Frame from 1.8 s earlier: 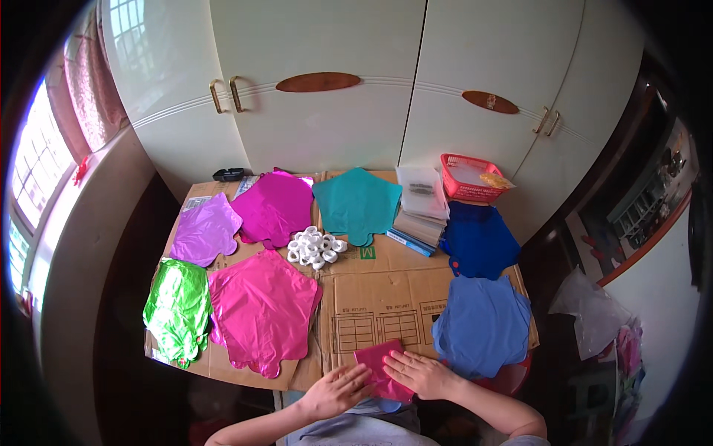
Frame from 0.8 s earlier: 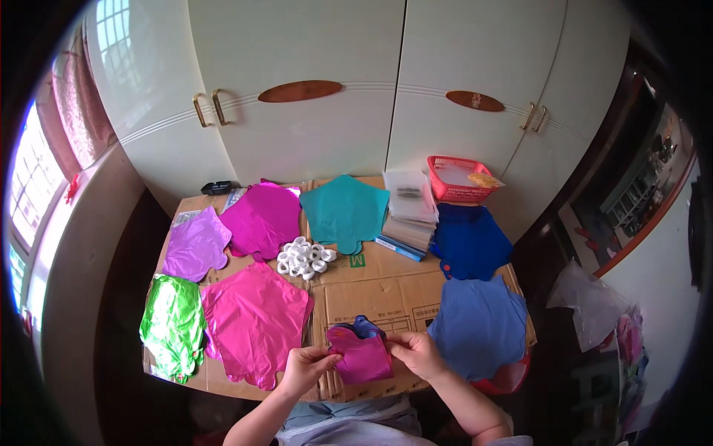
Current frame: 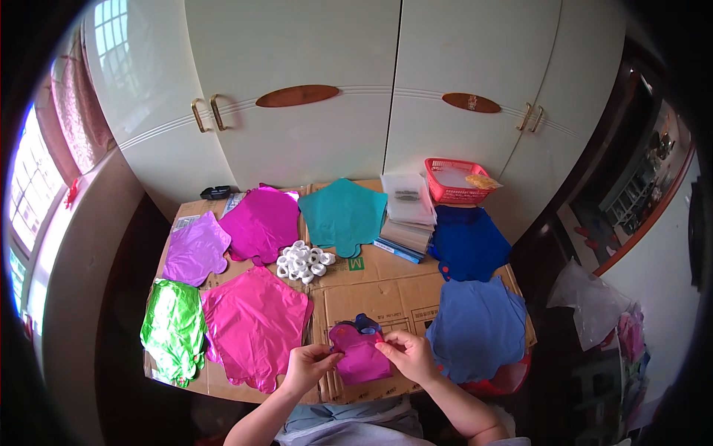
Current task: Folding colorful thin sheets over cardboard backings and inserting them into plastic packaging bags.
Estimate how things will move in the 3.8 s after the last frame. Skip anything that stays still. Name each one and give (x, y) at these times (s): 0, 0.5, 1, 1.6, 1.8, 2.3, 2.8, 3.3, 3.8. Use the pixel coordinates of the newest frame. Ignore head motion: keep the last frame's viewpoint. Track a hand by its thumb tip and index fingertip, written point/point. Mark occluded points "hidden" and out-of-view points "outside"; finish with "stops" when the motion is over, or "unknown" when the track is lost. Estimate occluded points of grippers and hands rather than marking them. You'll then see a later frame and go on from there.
folded pink foil balloon bundle: (361, 351) (368, 345) (368, 343) (370, 340) stops
left hand: (339, 354)/(338, 355) (348, 347)/(349, 346) (344, 341)/(345, 341) (346, 332)/(345, 328) (346, 329)/(344, 326) stops
right hand: (376, 347)/(379, 338) (382, 332)/(378, 328) (384, 332)/(381, 327) (384, 320)/(385, 309) (382, 317)/(380, 309) (381, 317)/(383, 310) (388, 315)/(391, 309) (386, 312)/(384, 310) (382, 311)/(381, 304)

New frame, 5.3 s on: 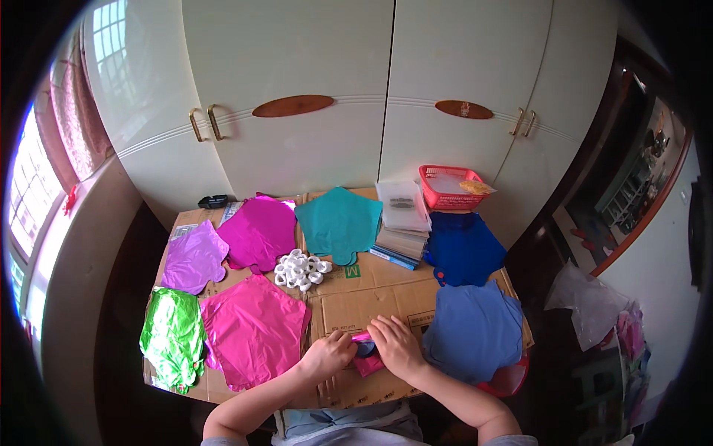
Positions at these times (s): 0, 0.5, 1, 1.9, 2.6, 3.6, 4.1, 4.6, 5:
folded pink foil balloon bundle: (367, 352) (365, 353) (369, 355) (366, 357) (372, 373) (372, 372) (383, 406) (349, 343) (354, 338)
cardboard backing with blue flap: (392, 259) (392, 259) (392, 259) (392, 259) (402, 261) (397, 262) (367, 328) (349, 340) (345, 337)
left hand: (346, 355)/(346, 352) (333, 361)/(341, 349) (359, 376)/(360, 342) (356, 399)/(357, 360) (391, 284)/(392, 259) (384, 267)/(384, 265) (326, 360)/(340, 355) (326, 384)/(325, 367) (317, 356)/(317, 346)
right hand: (377, 340)/(372, 325) (377, 344)/(375, 338) (377, 345)/(375, 337) (371, 373)/(364, 342) (370, 395)/(369, 360) (370, 398)/(369, 359) (391, 407)/(382, 392) (348, 337)/(347, 333) (356, 342)/(356, 331)

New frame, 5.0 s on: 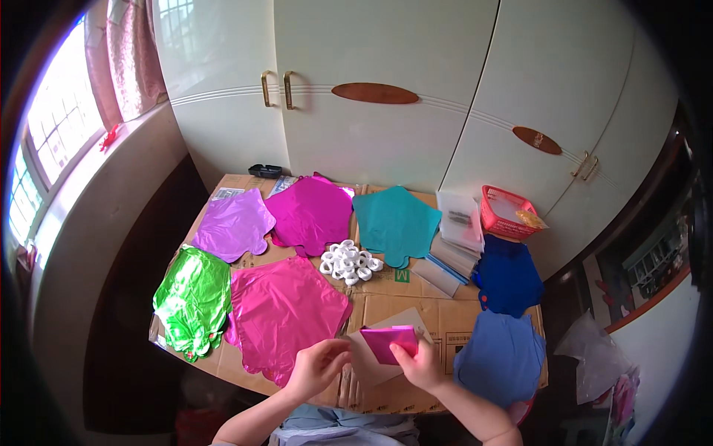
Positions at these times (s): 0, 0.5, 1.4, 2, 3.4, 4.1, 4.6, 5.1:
folded pink foil balloon bundle: (389, 343) (381, 363) (378, 360) (379, 362) (387, 351) (390, 351) (384, 358) (385, 355)
small white ribbon coil: hidden hidden hidden hidden hidden hidden (355, 258) (372, 269)
left hand: (347, 355)/(348, 345) (356, 347)/(368, 342) (354, 337)/(364, 335) (338, 332)/(336, 310) (366, 394)/(379, 366) (373, 406)/(388, 371) (389, 413)/(395, 373) (389, 411)/(396, 371)
right hand: (390, 349)/(392, 338) (384, 370)/(384, 365) (382, 367)/(388, 371) (387, 368)/(392, 368) (391, 351)/(389, 328) (392, 360)/(379, 324) (355, 259)/(355, 253) (374, 277)/(374, 272)

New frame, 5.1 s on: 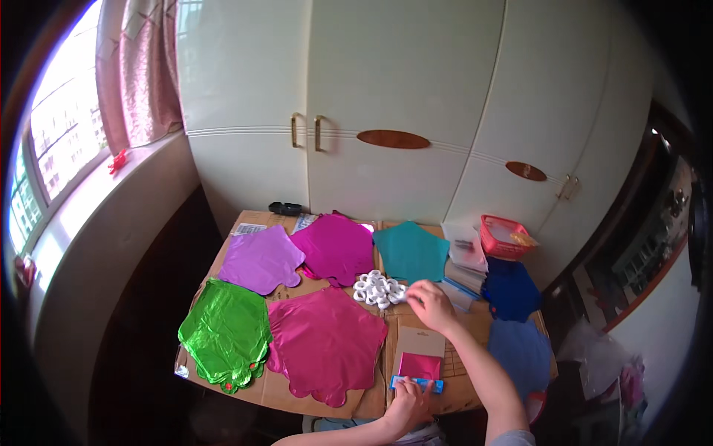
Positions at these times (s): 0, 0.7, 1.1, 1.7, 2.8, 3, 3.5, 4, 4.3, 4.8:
small white ribbon coil: (407, 293) (421, 342) (421, 357) hidden hidden hidden hidden hidden hidden hidden
left hand: (428, 418)/(431, 380) (429, 418)/(430, 381) (428, 421)/(431, 384) (419, 406)/(429, 383) (415, 398)/(430, 381) stops
right hand: (409, 300)/(409, 295) (425, 352)/(428, 339) (423, 362)/(421, 355) (420, 360)/(418, 357) (396, 345)/(392, 328) (402, 330)/(398, 314) (465, 277)/(465, 265) (470, 270)/(472, 268) stops

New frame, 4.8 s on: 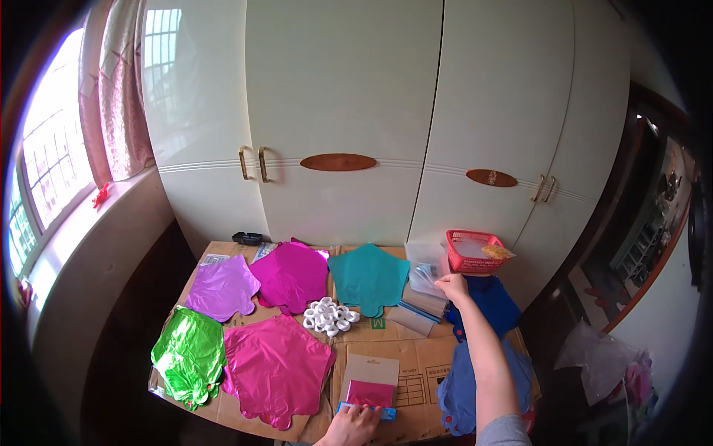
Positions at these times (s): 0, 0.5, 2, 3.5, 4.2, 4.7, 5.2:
folded pink foil balloon bundle: (370, 395) (372, 395) (376, 412) (381, 387) (384, 378) (389, 377) (381, 379)
cardboard backing with blue flap: (370, 386) (372, 386) (379, 403) (382, 379) (387, 368) (391, 364) (382, 367)
clear plastic packaging bag: (428, 271) (443, 261) (410, 368) (402, 342) (393, 348) (394, 350) (384, 354)
left hand: (372, 427)/(381, 406) (374, 427)/(383, 406) (360, 436)/(379, 427) (370, 412)/(390, 401) (374, 407)/(393, 395) (364, 393)/(360, 384) (353, 390)/(355, 391)
right hand: (435, 284)/(438, 283) (450, 267)/(456, 269) (399, 377)/(400, 376) (401, 376)/(406, 360) (399, 404)/(391, 395) (405, 398)/(395, 387) (398, 398)/(392, 387)

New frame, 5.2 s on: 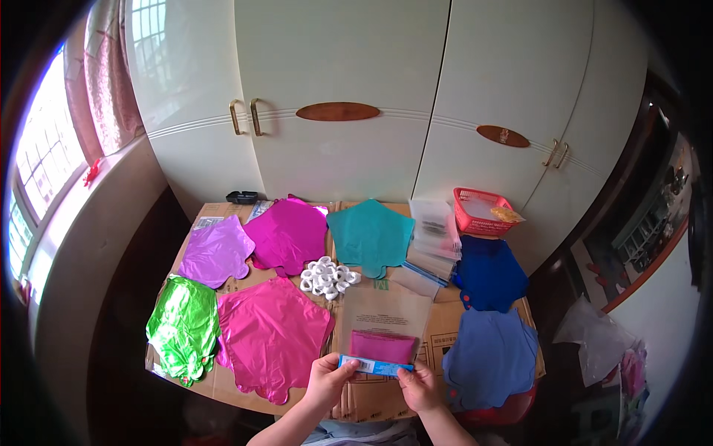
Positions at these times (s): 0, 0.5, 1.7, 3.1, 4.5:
folded pink foil balloon bundle: (382, 348) (383, 350) (375, 345) (375, 343) (362, 376)
cardboard backing with blue flap: (383, 336) (384, 338) (375, 335) (375, 331) (374, 369)
clear plastic packaging bag: (385, 321) (386, 322) (375, 325) (374, 322) (378, 364)
left hand: (352, 360)/(355, 361) (357, 360)/(358, 360) (363, 362)/(357, 352) (361, 365)/(360, 358) (339, 383)/(342, 368)
right hand: (400, 369)/(394, 358) (402, 368)/(396, 361) (392, 360)/(389, 358) (397, 365)/(401, 362) (425, 359)/(422, 352)

